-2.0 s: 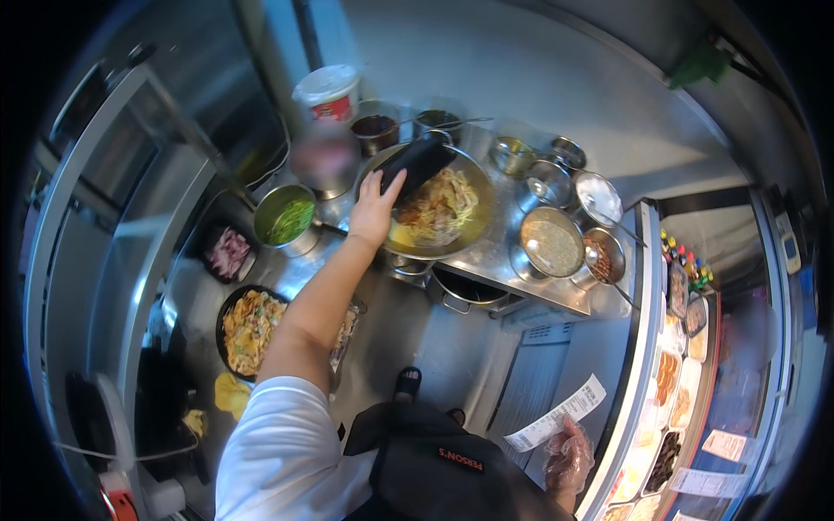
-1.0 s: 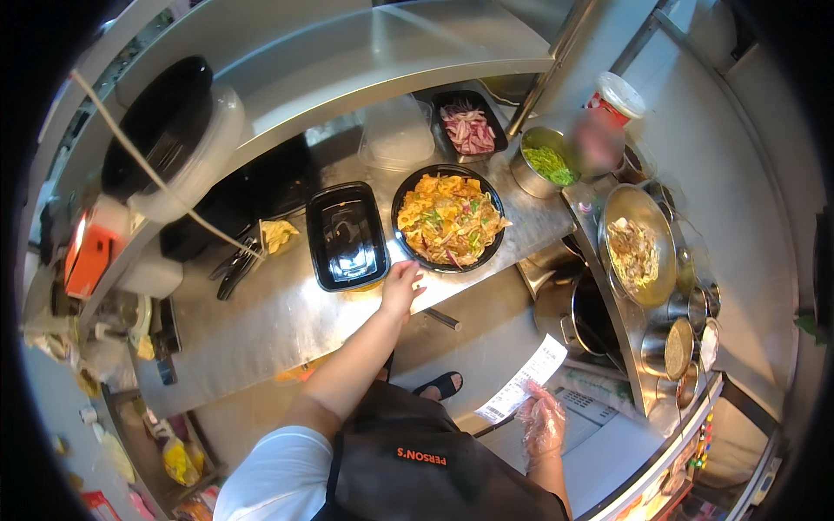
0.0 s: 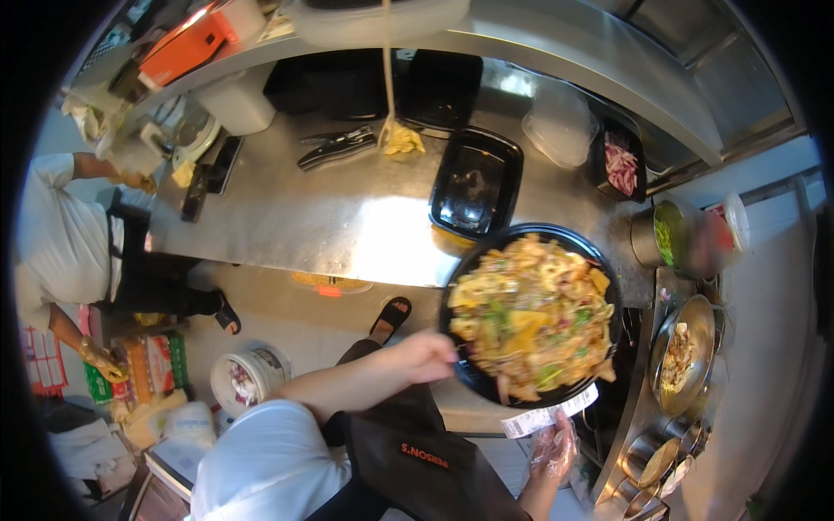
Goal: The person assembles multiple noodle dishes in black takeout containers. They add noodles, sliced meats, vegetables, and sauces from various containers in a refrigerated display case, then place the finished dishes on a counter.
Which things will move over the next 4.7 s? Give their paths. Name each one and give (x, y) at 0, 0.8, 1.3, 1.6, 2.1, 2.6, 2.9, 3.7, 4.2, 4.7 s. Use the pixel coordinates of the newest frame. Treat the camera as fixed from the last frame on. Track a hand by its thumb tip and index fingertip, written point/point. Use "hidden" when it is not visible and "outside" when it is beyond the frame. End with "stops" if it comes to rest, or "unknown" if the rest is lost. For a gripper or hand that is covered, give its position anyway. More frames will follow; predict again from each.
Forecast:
round black bowl of mixed food: (532, 315) (249, 206) hidden hidden hidden hidden hidden hidden hidden hidden
white order receipt: (550, 413) (308, 202) hidden hidden hidden hidden hidden hidden hidden hidden
left hand: (446, 358)/(483, 336) (231, 256)/(258, 255) (427, 451)/(436, 445) outside unknown
right hand: (566, 430)/(557, 416) (355, 266)/(364, 250) outside outside unknown

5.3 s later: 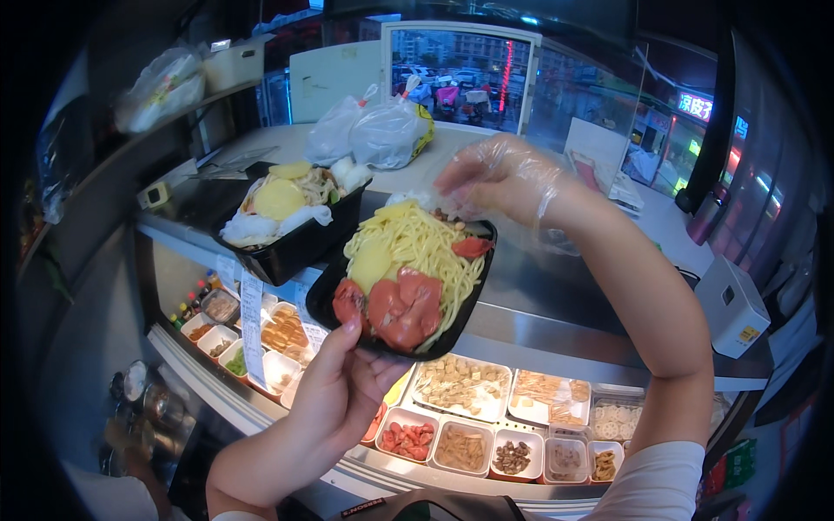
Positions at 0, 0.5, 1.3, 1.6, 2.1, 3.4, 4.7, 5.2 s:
black container of noodles and red meat: (407, 280) (424, 252) (424, 252) (424, 252) (424, 252) (424, 252) (427, 255) (320, 216)
black container of potato slices and mushrooms: (291, 219) (291, 219) (291, 219) (291, 219) (291, 219) (185, 202) (176, 199) (176, 199)
curled white order receipt: (227, 271) (247, 276) (206, 272) (193, 257) (181, 235) (168, 250) stops
long white order receipt: (253, 328) (253, 328) (253, 328) (253, 328) (253, 328) (177, 287) stops
short white order receipt: (314, 339) (314, 339) (314, 339) (314, 339) (314, 339) (314, 339) (328, 341) (220, 302)
left hand: (352, 318)/(387, 304) (226, 282)/(249, 296) (181, 271)/(184, 275) (173, 240)/(173, 244) (169, 244)/(168, 234) (187, 253)/(193, 256) (338, 315)/(358, 329) (222, 279)/(235, 282)
right hand: (459, 199)/(445, 192) (550, 235)/(554, 193) (682, 300)/(668, 230) (622, 319)/(664, 272) (382, 399)/(467, 287) (167, 207)/(164, 203) (442, 324)/(452, 302) (320, 251)/(308, 238)

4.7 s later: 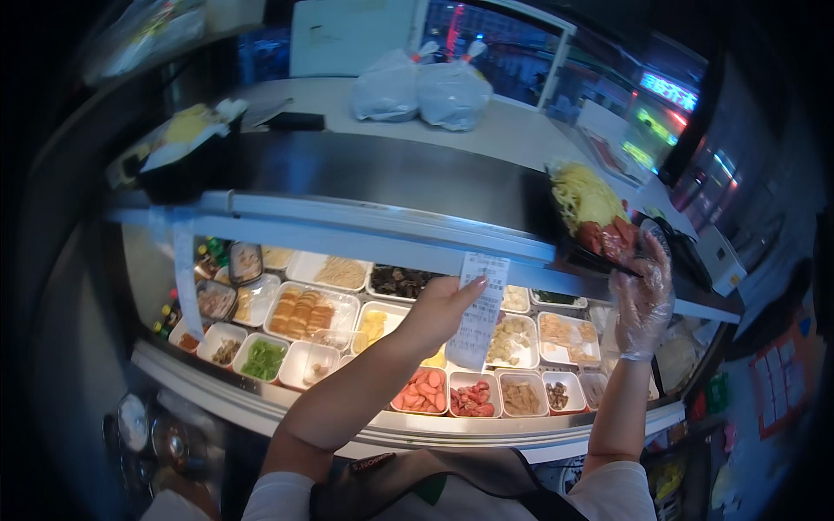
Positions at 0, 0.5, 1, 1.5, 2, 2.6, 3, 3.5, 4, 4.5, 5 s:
black container of noodles and red meat: (594, 220) (501, 175) (270, 164) (275, 159) stops
short white order receipt: (477, 310) (283, 293) (262, 285) (278, 268) (277, 255) stops
left hand: (484, 280)/(494, 293) (283, 259)/(298, 261) (268, 236)/(280, 247) (271, 239)/(276, 245) (332, 398)/(316, 385) (328, 395)/(309, 382) (326, 395)/(308, 382) (325, 395)/(308, 383) (325, 396)/(309, 385) stops
right hand: (617, 274)/(629, 257) (527, 213)/(523, 198) (278, 189)/(271, 178) (286, 236)/(295, 170) (378, 384)/(372, 371) (369, 387)/(358, 369) (370, 384)/(363, 368) (374, 392)/(368, 376) (377, 397)/(368, 381) stops

